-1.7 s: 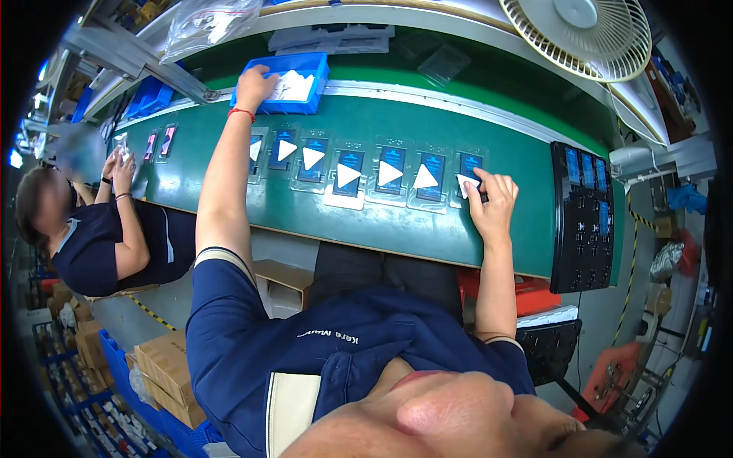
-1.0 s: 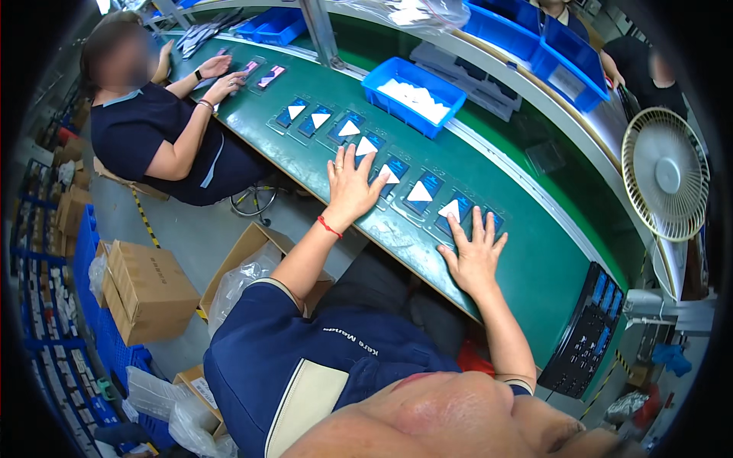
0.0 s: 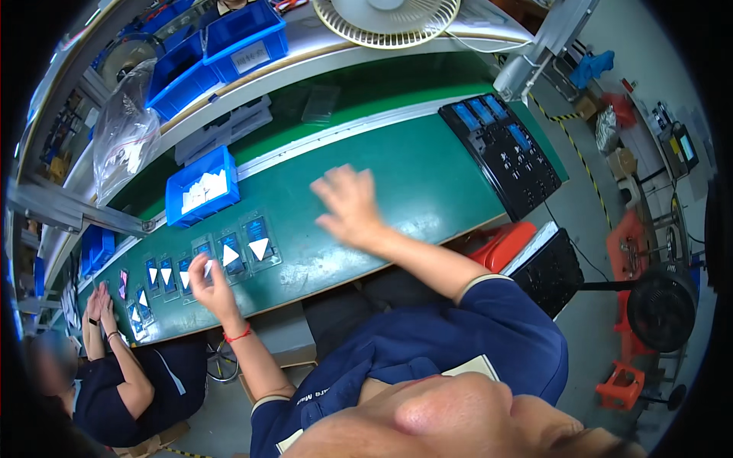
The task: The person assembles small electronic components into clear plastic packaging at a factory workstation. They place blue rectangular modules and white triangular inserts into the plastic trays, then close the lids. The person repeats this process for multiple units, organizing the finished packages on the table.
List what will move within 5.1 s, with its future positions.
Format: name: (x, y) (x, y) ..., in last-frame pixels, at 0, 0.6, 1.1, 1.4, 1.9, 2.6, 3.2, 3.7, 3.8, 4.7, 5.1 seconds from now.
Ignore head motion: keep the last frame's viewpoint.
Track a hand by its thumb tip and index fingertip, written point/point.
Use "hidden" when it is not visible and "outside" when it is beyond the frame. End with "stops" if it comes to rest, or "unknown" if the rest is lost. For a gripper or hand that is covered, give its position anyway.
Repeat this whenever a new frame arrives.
stack of clear plastic trays: hidden hidden hidden hidden hidden hidden hidden hidden hidden (248, 393) (348, 180)
left hand: (213, 263)/(206, 259) (443, 361)/(438, 395) (380, 343)/(387, 341) (317, 376)/(315, 374) (356, 396)/(356, 396) (322, 383)/(310, 380) (310, 384)/(303, 384) (337, 404)/(330, 401) (337, 407)/(331, 404) (248, 407)/(222, 377) (346, 177)/(334, 147)
right hand: (322, 222)/(316, 185) (482, 156)/(494, 140) (378, 186)/(377, 162) (321, 220)/(312, 200) (313, 232)/(305, 214) (310, 242)/(298, 225) (320, 248)/(313, 227) unknown

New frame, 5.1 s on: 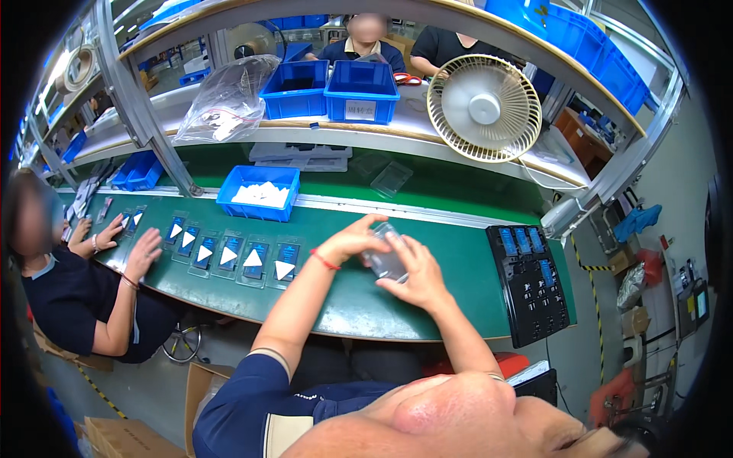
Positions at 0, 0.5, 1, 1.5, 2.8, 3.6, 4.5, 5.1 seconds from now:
stack of clear plastic trays: (386, 253) (445, 215) (453, 218) (454, 218) (453, 218) (452, 219) (452, 217) (443, 215)
left hand: (386, 250)/(386, 221) (398, 250)/(389, 228) (404, 263)/(405, 257) (405, 265)/(405, 259) (404, 266)/(404, 262) (404, 266)/(403, 262) (403, 261)/(403, 257) (389, 233)/(385, 228)
right hand: (382, 284)/(391, 234) (436, 217)/(461, 193) (452, 225)/(471, 207) (452, 225)/(471, 208) (449, 224)/(468, 208) (449, 224)/(469, 207) (454, 218)/(475, 200) (391, 253)/(417, 225)

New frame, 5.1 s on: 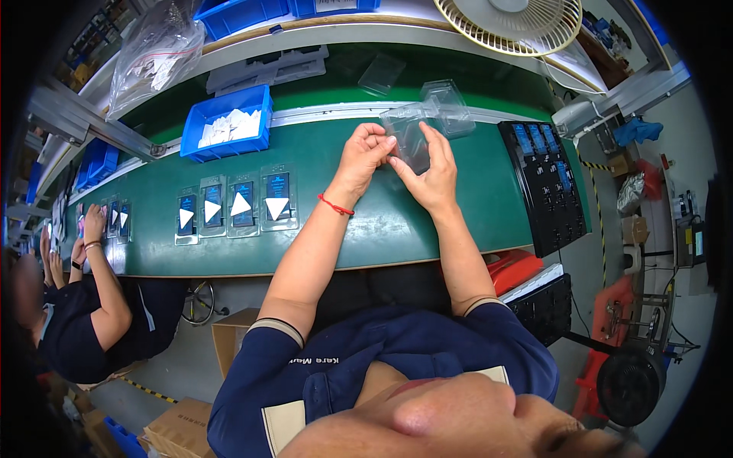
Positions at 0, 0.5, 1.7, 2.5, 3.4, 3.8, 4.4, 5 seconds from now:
clear plastic tray: (407, 135) (409, 159) (485, 186) stops
clear plastic tray: hidden hidden (396, 170) (409, 180) stops
stack of blue rectangular modules: hidden hidden hidden hidden (557, 168) (562, 143) (537, 109) (524, 126)
left hand: (390, 138)/(383, 132) (398, 148)/(397, 153) (386, 156)/(387, 164) (346, 157)/(343, 165) (336, 154)/(334, 151) (334, 155)/(333, 155) (317, 148)/(315, 150) (325, 155)/(324, 155)
right hand: (397, 160)/(424, 125) (409, 164)/(419, 147) (385, 177)/(401, 150) (410, 172)/(436, 151) (554, 174)/(565, 168) (558, 145)/(565, 146) (532, 117)/(541, 119) (519, 135)/(531, 130)

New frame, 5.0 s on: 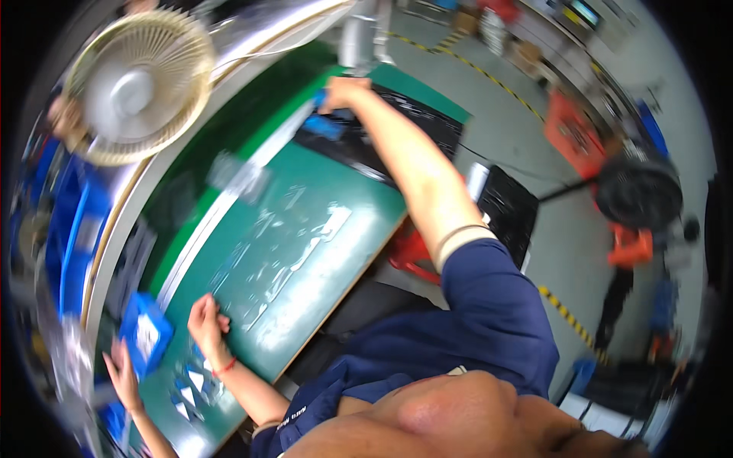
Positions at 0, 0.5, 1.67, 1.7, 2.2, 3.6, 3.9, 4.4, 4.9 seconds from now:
stack of blue rectangular modules: (322, 101) (309, 118) (363, 185) (363, 184) (372, 177) (326, 299) (291, 329) (247, 346) (249, 340)
left hand: (208, 298)/(210, 296) (211, 294)/(213, 293) (212, 284)/(215, 284) (213, 283)/(215, 282) (208, 285)/(205, 280) (328, 323)/(295, 271) (311, 342)/(302, 316) (266, 344)/(248, 327) (266, 340)/(248, 325)
right hand: (324, 115)/(332, 95) (309, 138)/(324, 117) (349, 188)/(360, 177) (350, 187)/(362, 176) (363, 182)/(373, 168) (322, 318)/(309, 307) (296, 341)/(272, 324) (247, 298)/(237, 286) (248, 293)/(231, 285)

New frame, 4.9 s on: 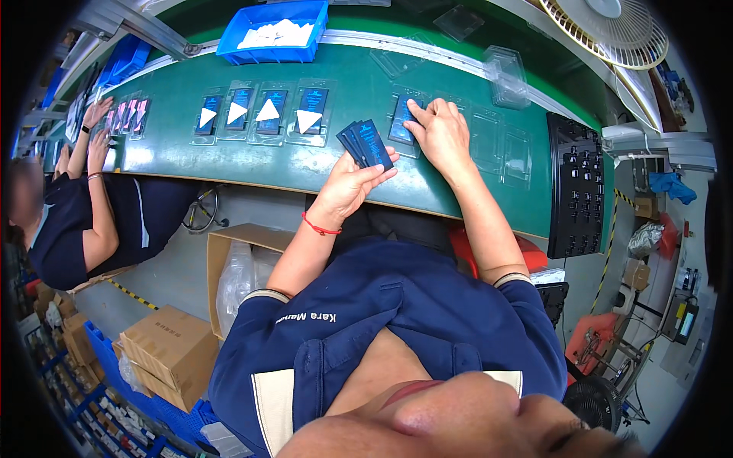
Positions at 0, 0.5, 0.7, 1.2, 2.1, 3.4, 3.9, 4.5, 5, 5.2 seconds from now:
clear plastic tray: (487, 141) (487, 141) (487, 141) (487, 141) (487, 141) (487, 141) (487, 141) (468, 136) (445, 133) (445, 133)
stack of blue rectangular modules: (365, 147) (365, 145) (366, 146) (368, 147) (422, 147) hidden hidden hidden hidden hidden
blue rectangular module: hidden hidden hidden hidden (446, 128) (415, 120) stops
blue rectangular module: hidden hidden hidden hidden hidden (468, 137) (464, 134) (460, 134) (444, 131) (444, 131)
blue rectangular module: hidden hidden hidden hidden hidden (457, 149) (455, 149) (456, 150) (475, 158) (538, 171)
left hand: (381, 165)/(380, 138) (381, 163)/(381, 140) (381, 164)/(382, 141) (382, 167)/(381, 146) (433, 161)/(437, 146) (468, 161)/(468, 145) (466, 160)/(465, 140) (465, 162)/(469, 143) (476, 177)/(469, 124) (495, 184)/(501, 129)
right hand: (411, 125)/(412, 104) (410, 126)/(414, 111) (408, 130)/(403, 121) (406, 142)/(406, 126) (457, 138)/(460, 125) (482, 144)/(490, 124) (480, 147)/(490, 134) (477, 148)/(481, 135) (477, 161)/(485, 139) (542, 167)/(558, 155)

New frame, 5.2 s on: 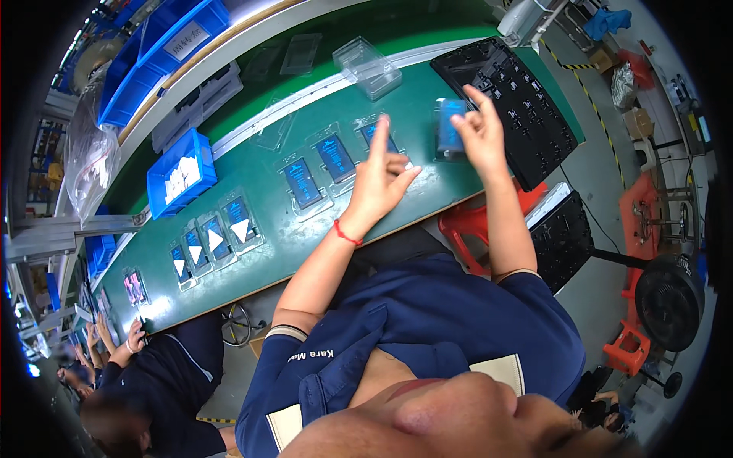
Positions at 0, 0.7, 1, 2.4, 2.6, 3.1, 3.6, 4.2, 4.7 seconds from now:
clear plastic tray: (302, 185) (302, 185) (302, 185) (302, 185) (302, 185) (302, 185) (302, 185) (302, 185) (257, 211)
blue rectangular module: (302, 183) (302, 183) (302, 183) (302, 183) (302, 183) (302, 183) (302, 183) (302, 183) (256, 209)
blue rectangular module: (451, 126) (424, 133) (376, 140) (357, 155) stops
bunch of white triangular inserts: hidden hidden hidden (179, 172) (232, 183) (236, 211) (269, 199) (296, 190) hidden
left hand: (418, 172)/(388, 121) (433, 179)/(417, 132) (411, 179)/(386, 137) (172, 171)/(172, 166) (229, 180)/(226, 172) (240, 206)/(233, 202) (278, 196)/(269, 187) (302, 193)/(291, 177) (297, 202)/(269, 190)
right hand: (454, 118)/(460, 95) (429, 132)/(427, 114) (393, 135)/(385, 117) (355, 133)/(352, 115) (261, 178)/(257, 166) (259, 203)/(256, 190) (297, 175)/(293, 167) (325, 166)/(322, 151) (374, 172)/(363, 150)

